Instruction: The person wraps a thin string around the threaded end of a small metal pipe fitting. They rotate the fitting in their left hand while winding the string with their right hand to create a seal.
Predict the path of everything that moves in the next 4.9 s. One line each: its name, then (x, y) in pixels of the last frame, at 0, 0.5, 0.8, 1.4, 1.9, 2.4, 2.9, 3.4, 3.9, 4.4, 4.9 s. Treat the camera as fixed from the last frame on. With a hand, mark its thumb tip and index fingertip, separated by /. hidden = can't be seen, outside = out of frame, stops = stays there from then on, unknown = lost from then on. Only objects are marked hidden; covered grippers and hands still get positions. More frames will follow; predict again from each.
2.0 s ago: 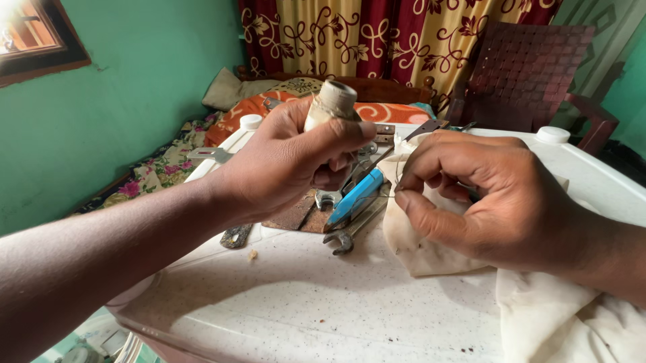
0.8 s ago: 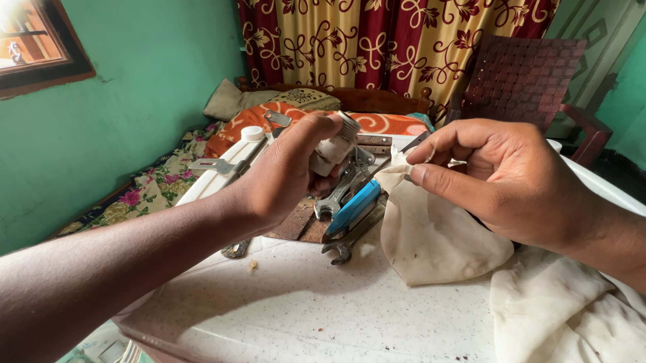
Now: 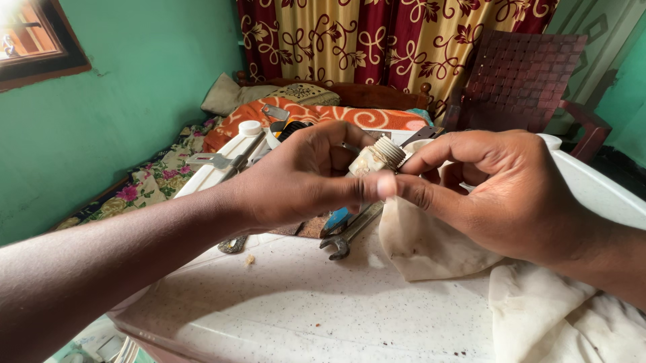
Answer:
off-white threaded pipe fitting: (376, 159) (378, 164) (380, 153) (348, 125) (368, 151) (382, 162) (385, 168) (384, 171) (381, 166) (371, 147) (359, 129)
thin pale string: (397, 179) (396, 186) (397, 182) (416, 193) (408, 171) (411, 173) (394, 165) (394, 172) (399, 170) (397, 161) (400, 156)
left hand: (390, 183)/(384, 157) (384, 190)/(372, 161) (376, 163)/(367, 169) (332, 102)/(361, 127) (357, 119)/(372, 166) (370, 143)/(371, 176) (378, 150)/(380, 173) (380, 152)/(377, 186) (386, 175)/(386, 168) (364, 128)/(362, 171) (339, 104)/(365, 136)
right hand: (402, 197)/(401, 185) (413, 202)/(409, 192) (417, 208)/(416, 198) (433, 227)/(439, 217) (409, 201)/(411, 187) (426, 186)/(417, 157) (415, 190)/(403, 155) (413, 189)/(410, 173) (414, 176)/(414, 160) (410, 179)/(416, 162) (423, 181)/(425, 168)

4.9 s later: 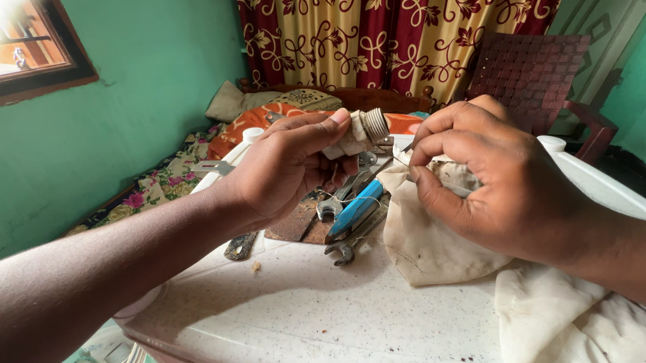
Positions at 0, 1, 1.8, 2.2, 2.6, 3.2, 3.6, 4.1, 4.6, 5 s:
off-white threaded pipe fitting: (357, 134) (379, 162) (375, 166) (376, 168) (378, 165) (377, 161) (379, 158) (373, 165) (381, 169) (379, 173)
thin pale string: (398, 159) (428, 164) (436, 163) (427, 168) (431, 169) (419, 174) (406, 147) (392, 166) (397, 173) (399, 175)
left hand: (337, 110)/(364, 141) (360, 157)/(382, 152) (369, 191)/(385, 151) (373, 190)/(384, 151) (375, 184)/(386, 144) (373, 178)/(386, 145) (372, 180)/(381, 137) (368, 183)/(379, 144) (373, 191)/(382, 152) (372, 194)/(386, 153)
right hand: (421, 183)/(423, 170) (449, 162)/(418, 115) (415, 181)/(410, 162) (413, 185)/(416, 165) (417, 183)/(421, 158) (413, 183)/(418, 165) (432, 160)/(428, 139) (401, 196)/(403, 164) (402, 203)/(409, 164) (409, 195)/(409, 170)

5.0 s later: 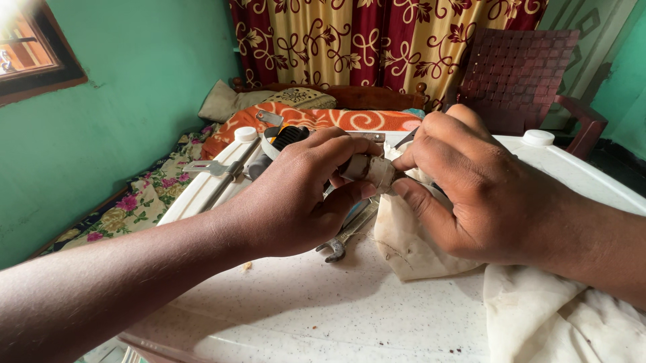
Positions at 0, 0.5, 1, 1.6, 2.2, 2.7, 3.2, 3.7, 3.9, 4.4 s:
off-white threaded pipe fitting: (371, 170) (370, 167) (369, 168) (372, 171) (366, 163) (366, 163) (367, 165) (369, 154) (366, 143) (364, 133)
thin pale string: (391, 172) (386, 170) (387, 166) (387, 172) (387, 164) (389, 163) (390, 168) (394, 166) (388, 159) (388, 150)
left hand: (365, 191)/(378, 150) (363, 184)/(373, 149) (363, 187)/(370, 149) (365, 190)/(373, 153) (359, 181)/(366, 144) (362, 182)/(366, 146) (368, 183)/(374, 147) (364, 165)/(366, 155) (358, 148)/(355, 157) (354, 130)/(347, 151)
right hand: (402, 191)/(401, 167) (411, 173)/(388, 146) (405, 175)/(385, 147) (407, 161)/(384, 144) (397, 186)/(395, 159) (401, 178)/(403, 163) (399, 172)/(401, 160) (410, 167)/(410, 155) (406, 170)/(410, 159) (412, 164)/(416, 156)

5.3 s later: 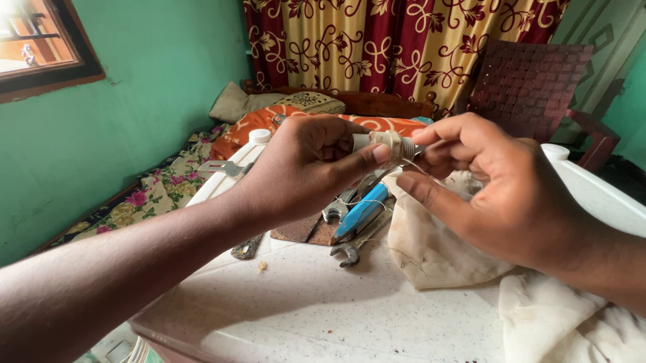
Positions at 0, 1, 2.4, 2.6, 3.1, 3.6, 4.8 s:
off-white threaded pipe fitting: (386, 145) (404, 144) (411, 144) (414, 143) (416, 146) (424, 133) (410, 104)
thin pale string: (409, 162) (416, 141) (425, 141) (427, 140) (431, 144) (445, 132) (443, 113)
left hand: (384, 158)/(371, 164) (410, 174)/(396, 123) (420, 173)/(419, 130) (420, 171)/(417, 132) (422, 175)/(413, 145) (443, 160)/(440, 117) (426, 132)/(416, 82)
right hand: (410, 190)/(413, 149) (429, 145)/(408, 131) (442, 155)/(435, 139) (442, 153)/(439, 133) (450, 147)/(438, 137) (453, 130)/(453, 125) (466, 102)/(469, 101)

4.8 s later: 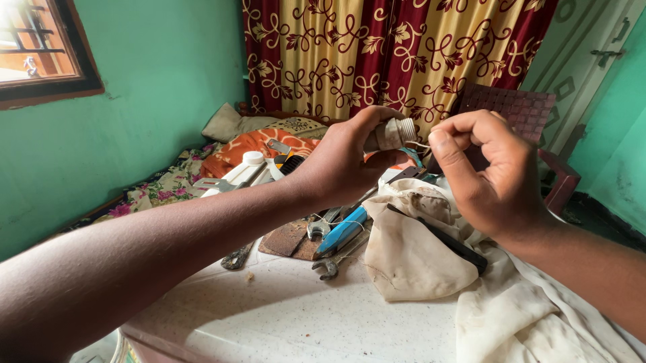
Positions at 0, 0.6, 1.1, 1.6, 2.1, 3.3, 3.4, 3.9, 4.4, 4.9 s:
off-white threaded pipe fitting: (391, 135) (392, 143) (390, 150) (398, 140) (392, 142) (400, 123) (399, 123) (394, 128) (396, 134) (396, 141)
thin pale string: (417, 145) (435, 154) (412, 149) (411, 145) (412, 140) (418, 143) (416, 141) (410, 146) stops
left hand: (404, 160)/(396, 117) (414, 171)/(386, 123) (407, 165)/(386, 121) (407, 163)/(388, 133) (384, 161)/(406, 112) (400, 131)/(403, 103) (400, 143)/(397, 108) (399, 141)/(403, 109) (399, 150)/(398, 119) (400, 159)/(404, 121)
right hand: (436, 138)/(439, 136) (408, 160)/(421, 154) (415, 156)/(417, 158) (422, 151)/(423, 152) (433, 143)/(429, 149) (437, 158)/(442, 166) (435, 159)/(443, 168) (429, 154)/(424, 140) (416, 156)/(413, 156) (414, 156)/(410, 159)

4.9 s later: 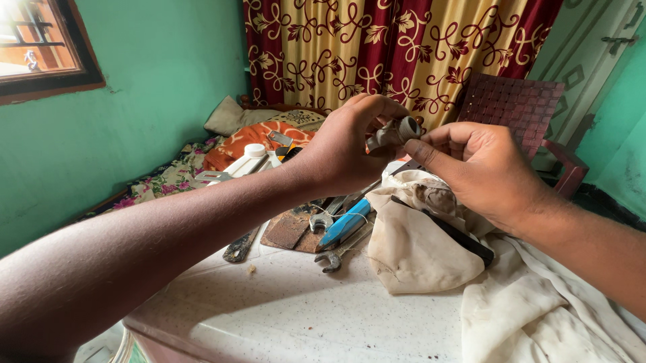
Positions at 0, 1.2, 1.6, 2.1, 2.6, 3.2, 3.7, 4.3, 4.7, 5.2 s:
thin pale string: (407, 140) (408, 150) (406, 149) (407, 146) (410, 135) (418, 133) (418, 131) (426, 138) (410, 131) (408, 136)
left hand: (400, 151)/(404, 113) (388, 155)/(399, 131) (394, 156)/(401, 134) (396, 138)/(407, 127) (384, 123)/(396, 122) (385, 101)/(399, 114) (378, 97)/(388, 104) (385, 94)/(396, 104) (392, 106)/(392, 116) (391, 107)/(388, 119)
right hand: (415, 149)/(411, 152) (417, 160)/(411, 156) (424, 161)/(413, 160) (432, 158)/(417, 157) (434, 149)/(420, 140) (435, 152)/(430, 146) (446, 147)/(430, 145) (449, 155)/(433, 156) (431, 148)/(427, 109) (425, 148)/(421, 126)

